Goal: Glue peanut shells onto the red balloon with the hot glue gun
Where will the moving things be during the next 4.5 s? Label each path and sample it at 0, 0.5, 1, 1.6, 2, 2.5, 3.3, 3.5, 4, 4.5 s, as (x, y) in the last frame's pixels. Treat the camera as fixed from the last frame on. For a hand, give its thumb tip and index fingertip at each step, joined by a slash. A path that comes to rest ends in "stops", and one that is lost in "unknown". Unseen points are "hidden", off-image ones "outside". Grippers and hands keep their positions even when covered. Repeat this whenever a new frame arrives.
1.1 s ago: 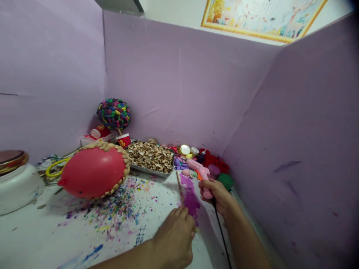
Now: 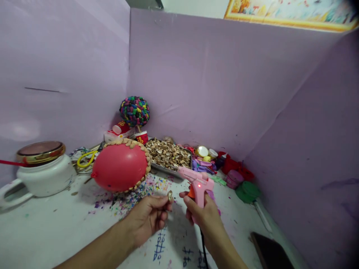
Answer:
pink hot glue gun: (199, 184) (204, 206) (202, 207) (201, 208) (202, 208) stops
right hand: (182, 195)/(184, 194) (206, 213)/(192, 219) (203, 217)/(192, 230) (202, 220)/(194, 232) (202, 218)/(195, 234) (202, 219)/(196, 234) (202, 218)/(199, 234) stops

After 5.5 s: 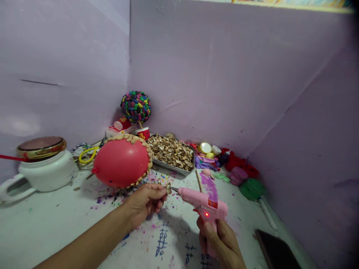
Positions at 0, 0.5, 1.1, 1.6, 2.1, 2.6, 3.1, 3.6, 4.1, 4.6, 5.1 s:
left hand: (170, 191)/(165, 196) (170, 192)/(165, 197) (170, 194)/(166, 199) (169, 191)/(166, 198) (170, 191)/(164, 192) (170, 191)/(166, 191) (168, 191)/(168, 190) (169, 188)/(166, 187) stops
right hand: (205, 220)/(199, 228) (205, 219)/(196, 224) (205, 220)/(197, 222) (203, 223)/(194, 220) (204, 223)/(196, 230) (204, 224)/(197, 231) (205, 224)/(199, 235) (206, 223)/(198, 235) (206, 223)/(195, 228) (205, 223)/(197, 235) (205, 223)/(198, 235)

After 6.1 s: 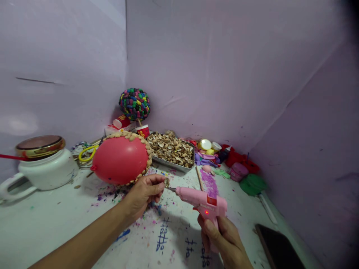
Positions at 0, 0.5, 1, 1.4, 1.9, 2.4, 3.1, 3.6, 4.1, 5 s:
pink hot glue gun: (205, 205) (206, 204) (208, 206) (207, 205) (206, 205) (206, 206) (216, 197) (205, 183) (200, 176) (192, 172)
peanut shell: (167, 182) (167, 183) (167, 183) (167, 183) (167, 183) (167, 183) (167, 182) (187, 205) (191, 205) (183, 202)
left hand: (168, 185)/(166, 182) (168, 185)/(166, 182) (167, 185)/(166, 182) (168, 184)/(167, 182) (168, 185)/(167, 183) (168, 185)/(167, 183) (168, 184)/(165, 182) (186, 207)/(192, 202) (193, 206)/(197, 203) (183, 202)/(186, 195)
right hand: (205, 218)/(199, 228) (205, 218)/(202, 232) (205, 219)/(197, 225) (205, 219)/(197, 226) (203, 219)/(198, 229) (203, 218)/(197, 224) (213, 207)/(200, 210) (210, 187)/(190, 188) (199, 179)/(186, 191) (272, 202)/(271, 199)

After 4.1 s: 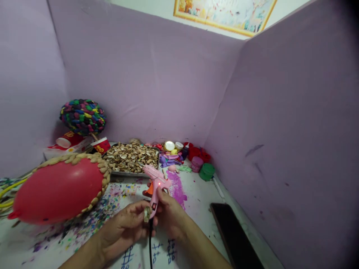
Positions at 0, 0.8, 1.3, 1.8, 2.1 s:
pink hot glue gun: (157, 182) (151, 180) (150, 180) stops
peanut shell: (147, 214) (143, 213) (142, 213) (142, 213) (137, 212)
translucent glue stick: (219, 188) (219, 188) (217, 184) (221, 182) (223, 175)
left hand: (148, 215)/(154, 210) (141, 213)/(146, 205) (141, 214)/(146, 205) (142, 213)/(147, 206) (136, 212)/(143, 206)
right hand: (158, 184)/(148, 200) (217, 184)/(217, 181) (217, 188)/(219, 183) (224, 184)/(227, 180) (230, 201)/(235, 208)

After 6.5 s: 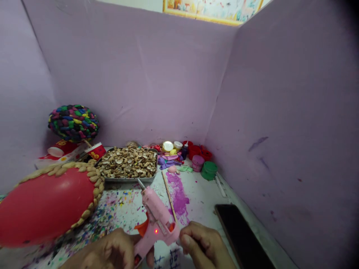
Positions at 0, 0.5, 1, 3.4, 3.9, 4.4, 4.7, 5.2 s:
pink hot glue gun: hidden (159, 213) (152, 194) hidden hidden (172, 204) (187, 185) (176, 183)
peanut shell: hidden hidden (121, 252) (121, 204) (121, 204) (122, 205) (122, 206) (120, 209)
translucent glue stick: (182, 238) (180, 234) (198, 230) hidden hidden (212, 214) (231, 193) (204, 186)
right hand: (180, 234)/(179, 251) (182, 233)/(182, 241) (150, 226)/(144, 219) unknown

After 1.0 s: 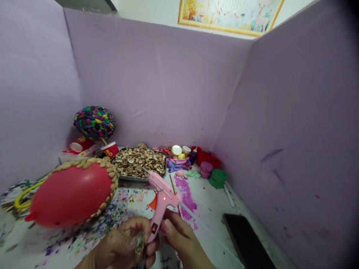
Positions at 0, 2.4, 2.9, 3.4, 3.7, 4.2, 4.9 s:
pink hot glue gun: (164, 194) hidden hidden (182, 207) (196, 190) (184, 187) (184, 190)
peanut shell: (139, 244) (134, 201) (134, 201) (135, 202) (135, 203) (134, 205) (9, 160)
translucent glue stick: (210, 234) hidden hidden (223, 221) (242, 202) (213, 193) hidden
left hand: (137, 244)/(147, 241) (134, 204)/(135, 200) (135, 203)/(137, 199) (134, 204)/(137, 200) (135, 205)/(137, 201) (134, 207)/(137, 202) (12, 166)/(3, 161)

